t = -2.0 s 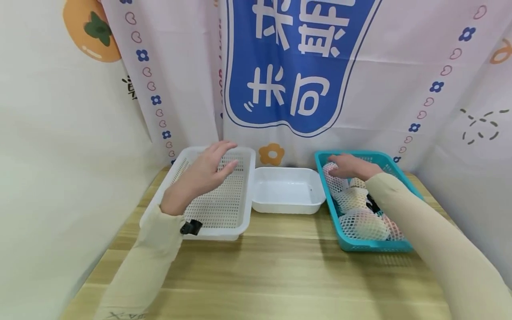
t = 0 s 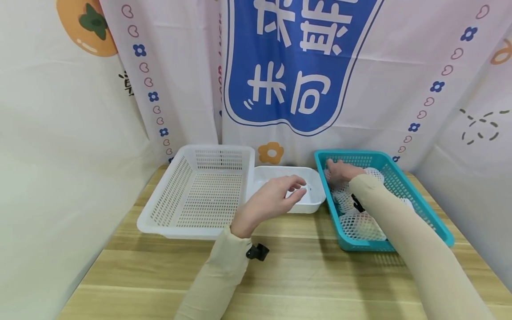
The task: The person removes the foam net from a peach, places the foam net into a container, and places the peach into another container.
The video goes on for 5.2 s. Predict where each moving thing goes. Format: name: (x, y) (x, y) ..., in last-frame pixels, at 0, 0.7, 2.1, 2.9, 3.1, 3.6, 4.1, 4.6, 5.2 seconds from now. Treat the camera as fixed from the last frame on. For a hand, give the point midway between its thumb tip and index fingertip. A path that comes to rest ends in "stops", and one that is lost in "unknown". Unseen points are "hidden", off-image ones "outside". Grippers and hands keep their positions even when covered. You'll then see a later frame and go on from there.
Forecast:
small pink peach: (332, 172) (331, 164) (312, 157) (302, 169) (300, 170) (299, 170) (300, 171) (292, 172) (289, 181)
white foam net: (334, 175) (335, 171) (312, 162) (302, 171) (300, 172) (296, 172) (295, 173) (292, 174) (295, 178)
left hand: (298, 189) (306, 194) (299, 163) (292, 175) (288, 176) (278, 178) (278, 177) (280, 178) (288, 183)
right hand: (320, 167) (324, 163) (311, 159) (301, 165) (294, 169) (298, 168) (295, 169) (297, 162) (300, 165)

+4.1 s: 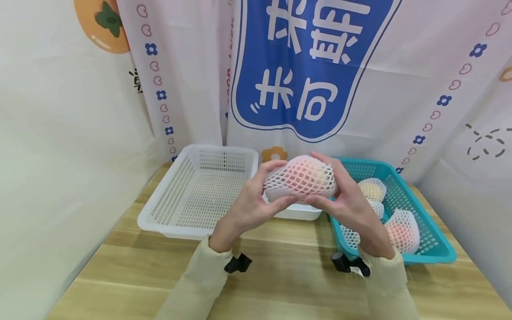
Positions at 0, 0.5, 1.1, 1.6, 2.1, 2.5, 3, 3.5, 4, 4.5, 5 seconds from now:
small pink peach: (306, 176) (299, 177) (295, 186) (296, 190) (297, 189) (291, 185) (276, 172) (265, 172) (258, 177) (247, 171) (228, 161)
white foam net: (301, 178) (299, 178) (302, 183) (304, 185) (308, 182) (307, 179) (303, 170) (290, 165) (287, 166) (270, 160) (276, 150)
left hand: (284, 181) (286, 182) (293, 188) (293, 188) (290, 188) (282, 179) (268, 167) (259, 166) (249, 169) (239, 162) (216, 152)
right hand: (301, 173) (304, 166) (307, 170) (312, 170) (318, 166) (319, 160) (314, 154) (301, 146) (294, 141) (282, 136) (290, 129)

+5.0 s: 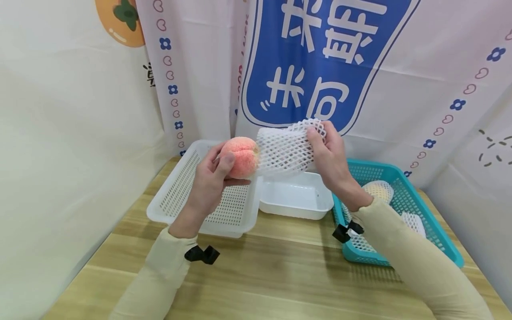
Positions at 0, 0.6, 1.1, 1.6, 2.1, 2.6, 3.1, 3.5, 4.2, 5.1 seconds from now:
small pink peach: (240, 157) (245, 139) (245, 138) (245, 137) (244, 137) (237, 141) (227, 149) (221, 156) (219, 161) (216, 164)
white foam net: (288, 148) (286, 154) (280, 172) (279, 183) (285, 193) (284, 192) (291, 193) stops
left hand: (229, 148) (237, 129) (243, 128) (244, 129) (240, 128) (233, 133) (225, 145) (222, 155) (216, 160) (214, 163)
right hand: (302, 128) (295, 137) (287, 152) (286, 165) (288, 178) (285, 182) (273, 197) (278, 194) (289, 188) (305, 178)

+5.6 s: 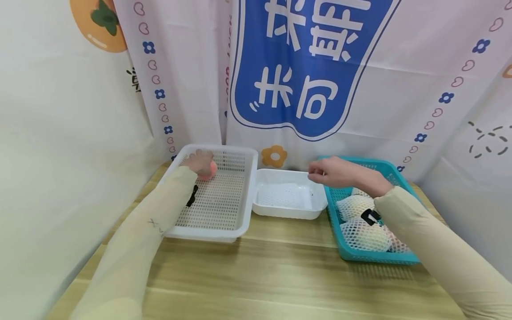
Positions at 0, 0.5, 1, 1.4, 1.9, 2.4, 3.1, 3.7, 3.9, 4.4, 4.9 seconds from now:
large yellow-pink peach: (362, 192) (362, 192) (362, 192) (362, 192) (362, 192) (362, 192) (362, 192) (365, 195) (365, 193) (366, 189) (361, 175)
white foam net: (362, 191) (362, 191) (362, 191) (362, 191) (362, 191) (362, 191) (362, 192) (364, 195) (365, 193) (365, 189) (360, 175)
left hand: (205, 163) (212, 163) (217, 156) (223, 156) (233, 167) (247, 192) (273, 223) (294, 239) (297, 230) (298, 225) (310, 223)
right hand: (303, 180) (311, 177) (321, 175) (330, 172) (339, 177) (349, 182) (352, 191) (363, 191) unknown

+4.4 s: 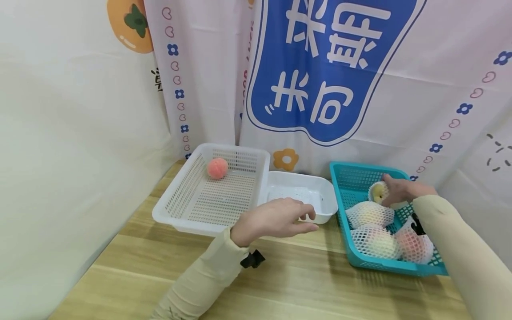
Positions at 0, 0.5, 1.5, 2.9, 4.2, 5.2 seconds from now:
large yellow-pink peach: (380, 193) (377, 178) (361, 191) (325, 186) (314, 195) (297, 202)
white foam net: (380, 193) (377, 178) (361, 190) (332, 185) (325, 194) (323, 206)
left hand: (310, 226) (322, 224) (339, 214) (307, 176) (288, 176) (288, 191)
right hand: (372, 189) (368, 175) (348, 189) (330, 188) (324, 201) (326, 208)

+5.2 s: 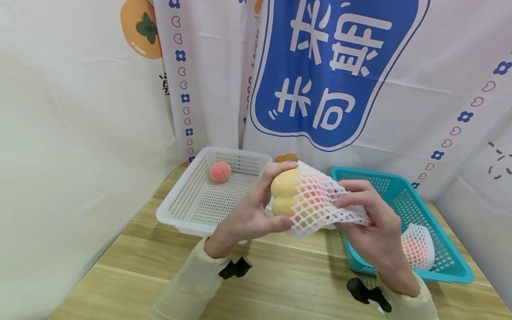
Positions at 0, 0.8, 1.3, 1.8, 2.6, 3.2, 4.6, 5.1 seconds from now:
large yellow-pink peach: (300, 196) (289, 188) (267, 179) (262, 175) (264, 174) (259, 167) (248, 147) (246, 136)
white foam net: (324, 200) (321, 193) (316, 182) (304, 172) (299, 194) (290, 196) stops
left hand: (291, 191) (276, 184) (256, 175) (251, 172) (252, 170) (249, 163) (241, 139) (243, 129)
right hand: (327, 208) (325, 194) (319, 178) (302, 167) (285, 184) (290, 199) (292, 198) (289, 205)

